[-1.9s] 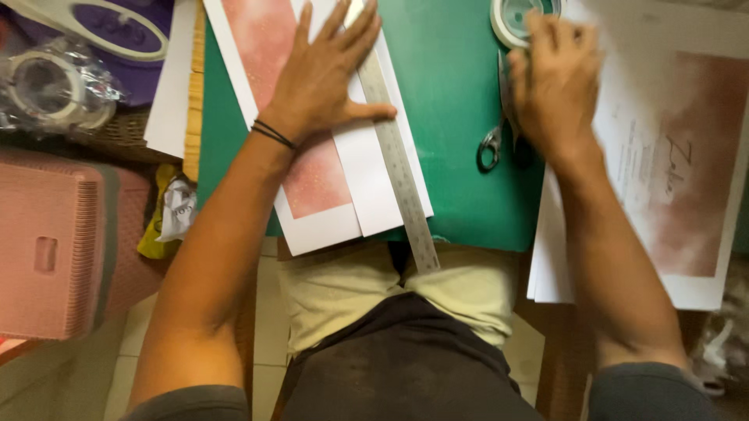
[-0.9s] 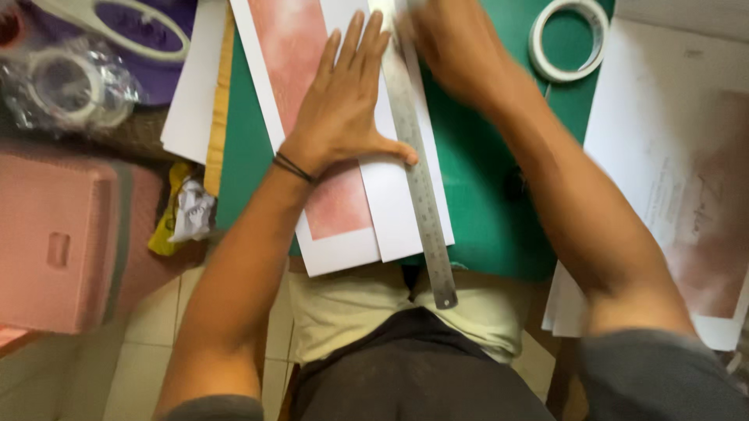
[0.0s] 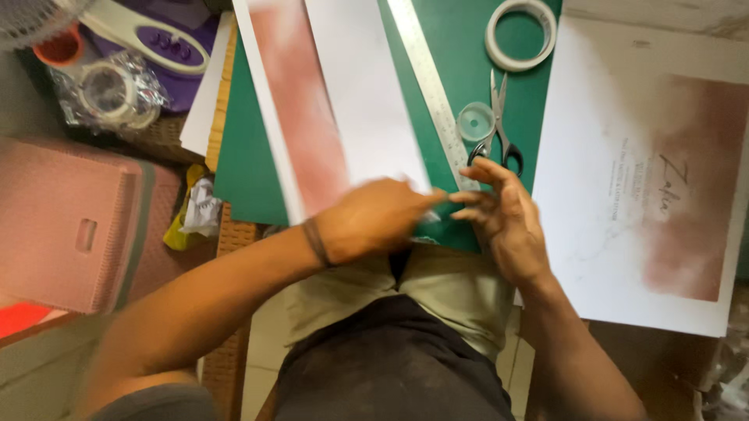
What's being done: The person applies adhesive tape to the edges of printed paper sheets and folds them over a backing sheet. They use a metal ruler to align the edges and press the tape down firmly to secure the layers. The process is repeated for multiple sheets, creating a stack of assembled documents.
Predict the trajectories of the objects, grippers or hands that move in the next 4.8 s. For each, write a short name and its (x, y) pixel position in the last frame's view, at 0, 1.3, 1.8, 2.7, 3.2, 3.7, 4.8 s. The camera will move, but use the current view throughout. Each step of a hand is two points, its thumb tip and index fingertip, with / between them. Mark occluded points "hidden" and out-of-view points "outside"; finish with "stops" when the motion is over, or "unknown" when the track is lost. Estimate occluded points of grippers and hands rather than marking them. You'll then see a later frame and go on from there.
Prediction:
folded white and pink paper sheet: (334, 105) (321, 136) (324, 127) (329, 114) hidden hidden (340, 115)
metal ruler: (431, 82) (423, 85) (417, 81) (376, 101) (381, 103) (387, 107) (388, 116)
left hand: (429, 238)/(448, 204) (316, 35)/outside unknown
right hand: (474, 203)/(463, 196) (468, 227)/(459, 182) (449, 247)/(447, 221) (402, 243)/(409, 204) (401, 235)/(418, 185) (404, 228)/(418, 188) (404, 2)/outside

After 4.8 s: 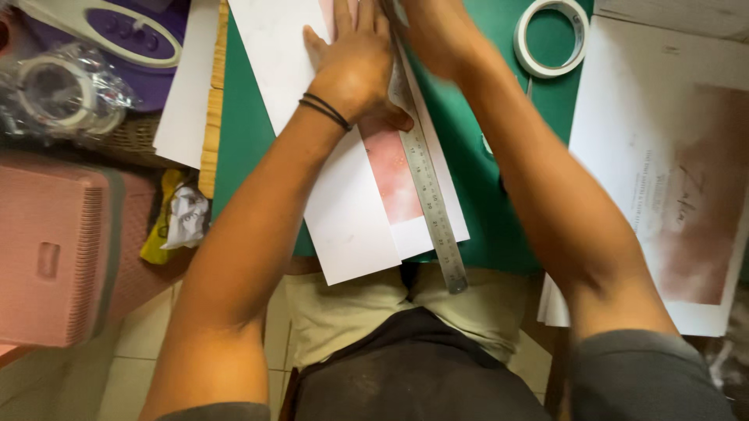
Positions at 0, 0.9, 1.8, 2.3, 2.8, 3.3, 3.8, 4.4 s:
folded white and pink paper sheet: (349, 126) (345, 126) (337, 127) (344, 122) (328, 114) (388, 160) (702, 219) outside
metal ruler: (413, 140) (423, 119) (408, 153) (412, 154) (454, 130) stops
left hand: (404, 134)/(376, 12) (413, 136)/(416, 41) (412, 168)/(385, 43) (417, 169)/(375, 41) (426, 174)/(400, 72) (411, 306)/(406, 263) (434, 329)/(429, 318) (420, 342)/(412, 321)
right hand: (430, 5)/outside (466, 279)/(466, 218) (417, 79)/(414, 73) unknown

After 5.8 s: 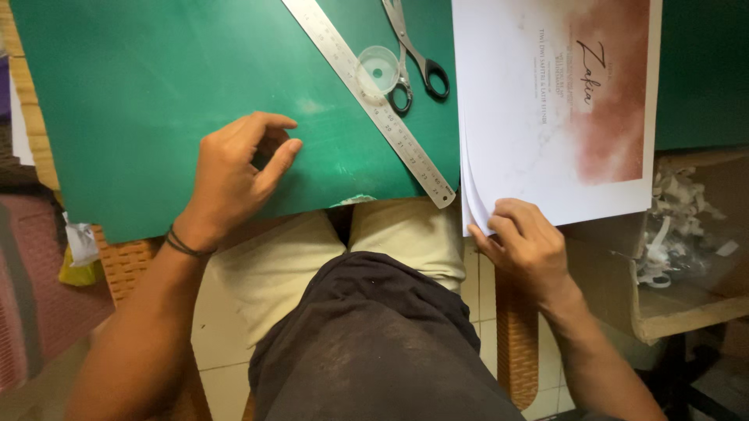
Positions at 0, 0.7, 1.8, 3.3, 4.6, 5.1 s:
white tape roll: hidden hidden outside (372, 221) (371, 214) (383, 214)
white sheet with pink Zakia print: (552, 76) (444, 107) (159, 210) (157, 163) (165, 154) (171, 151)
left hand: (296, 142)/(288, 127) (242, 184)/(248, 130) outside outside outside (379, 216)/(375, 176)
right hand: (475, 227)/(493, 219) (335, 258)/(303, 258) (340, 23)/(342, 12) (375, 231)/(380, 210) (373, 215)/(366, 195) (383, 215)/(391, 200)

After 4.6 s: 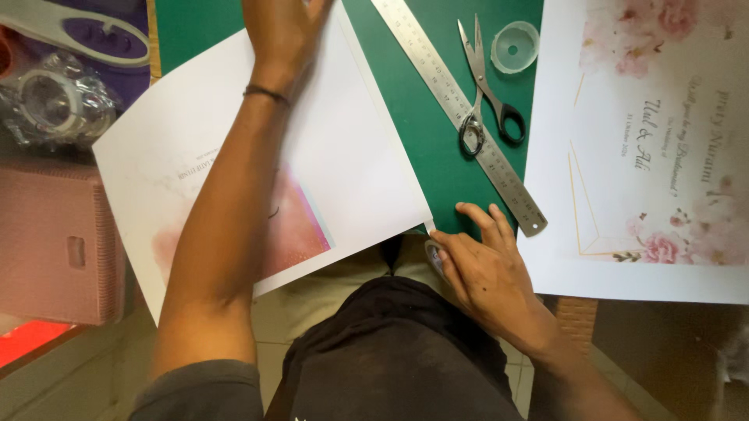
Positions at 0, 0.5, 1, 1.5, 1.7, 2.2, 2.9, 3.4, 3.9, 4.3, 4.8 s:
white tape roll: (438, 262) (455, 263) (477, 244) (483, 216) (471, 222) (468, 217) (575, 187) (436, 221) (439, 235) (449, 255) (453, 254)
black-handled scissors: (482, 85) (482, 85) (488, 107) (489, 120) (484, 147) (550, 139) (499, 80) stops
white sheet with pink Zakia print: (258, 158) (269, 167) (259, 175) (255, 181) (244, 180) (246, 185) (243, 178) (231, 184) (237, 171) stops
left hand: outside (443, 258)/(448, 219) (447, 230)/(439, 221) (446, 212)/(431, 220) (442, 209)/(435, 204) (441, 205)/(434, 198) (431, 226)/(444, 188) (396, 212)/(397, 182) (332, 11)/(333, 14) outside outside
right hand: (438, 255)/(434, 233) (448, 260)/(459, 243) (496, 152)/(534, 106) (513, 154)/(509, 108) (519, 184)/(503, 131) (583, 171)/(572, 126) (518, 233)/(507, 208) (432, 264)/(417, 251) (436, 268)/(449, 214) (451, 261)/(448, 233) (452, 256)/(447, 236)

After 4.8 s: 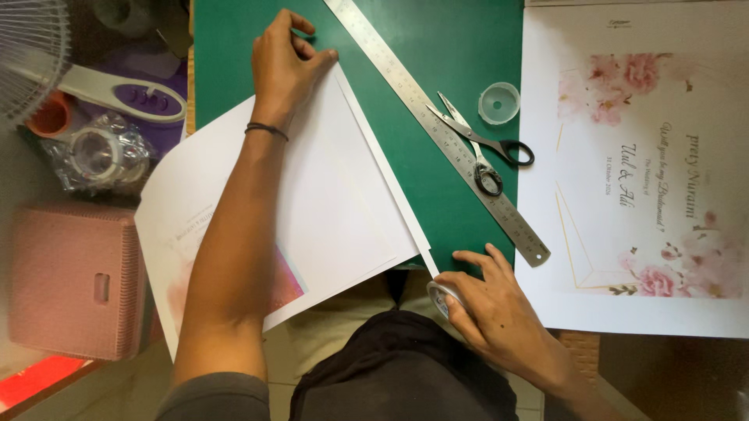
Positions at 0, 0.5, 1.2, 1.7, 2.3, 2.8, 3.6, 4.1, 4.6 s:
white tape roll: (446, 301) (449, 291) (463, 339) (453, 337) (436, 307) (427, 310) (525, 109) stops
black-handled scissors: (473, 137) (473, 137) (473, 137) (499, 170) (500, 229) (503, 217) (475, 251) stops
white sheet with pink Zakia print: (246, 222) (246, 222) (246, 222) (256, 246) (252, 246) (246, 244) (260, 237) (283, 207) (247, 131)
white sheet with pink Zakia print: (357, 175) (358, 174) (355, 186) (365, 207) (351, 193) (349, 187) (372, 164) stops
left hand: (332, 56)/(311, 35) (338, 48)/(323, 35) (441, 296)/(450, 257) (434, 270)/(445, 256) (426, 247)/(419, 249) (415, 248)/(423, 240) (416, 249)/(386, 195) (195, 247)/(216, 229) (189, 277)/(205, 264)
right hand: (446, 303)/(440, 283) (443, 289)/(439, 269) (449, 306)/(454, 280) (511, 209)/(525, 168) (540, 227)/(507, 195) (538, 216)/(540, 176) (456, 128)/(452, 108) (431, 216)/(422, 186) (380, 334)/(369, 325)

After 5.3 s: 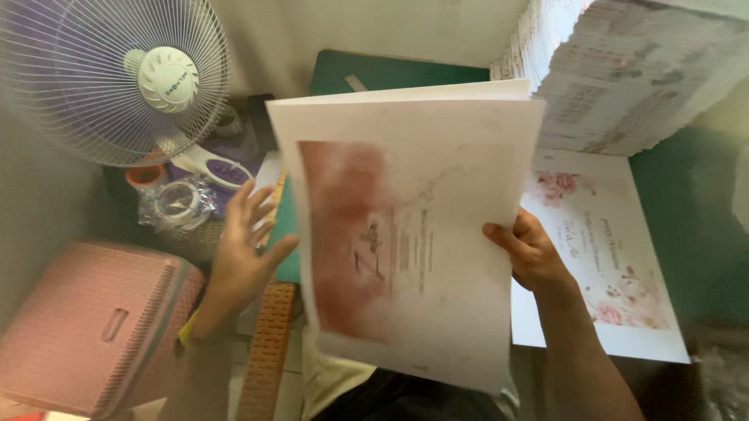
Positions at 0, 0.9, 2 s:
white sheet with pink Zakia print: (410, 240) (464, 255) (440, 235)
left hand: (294, 234)/(255, 183) (322, 217)/(303, 197) (224, 171)/(252, 196)
right hand: (490, 229)/(478, 213) (608, 227)/(591, 203) (631, 193)/(600, 194)

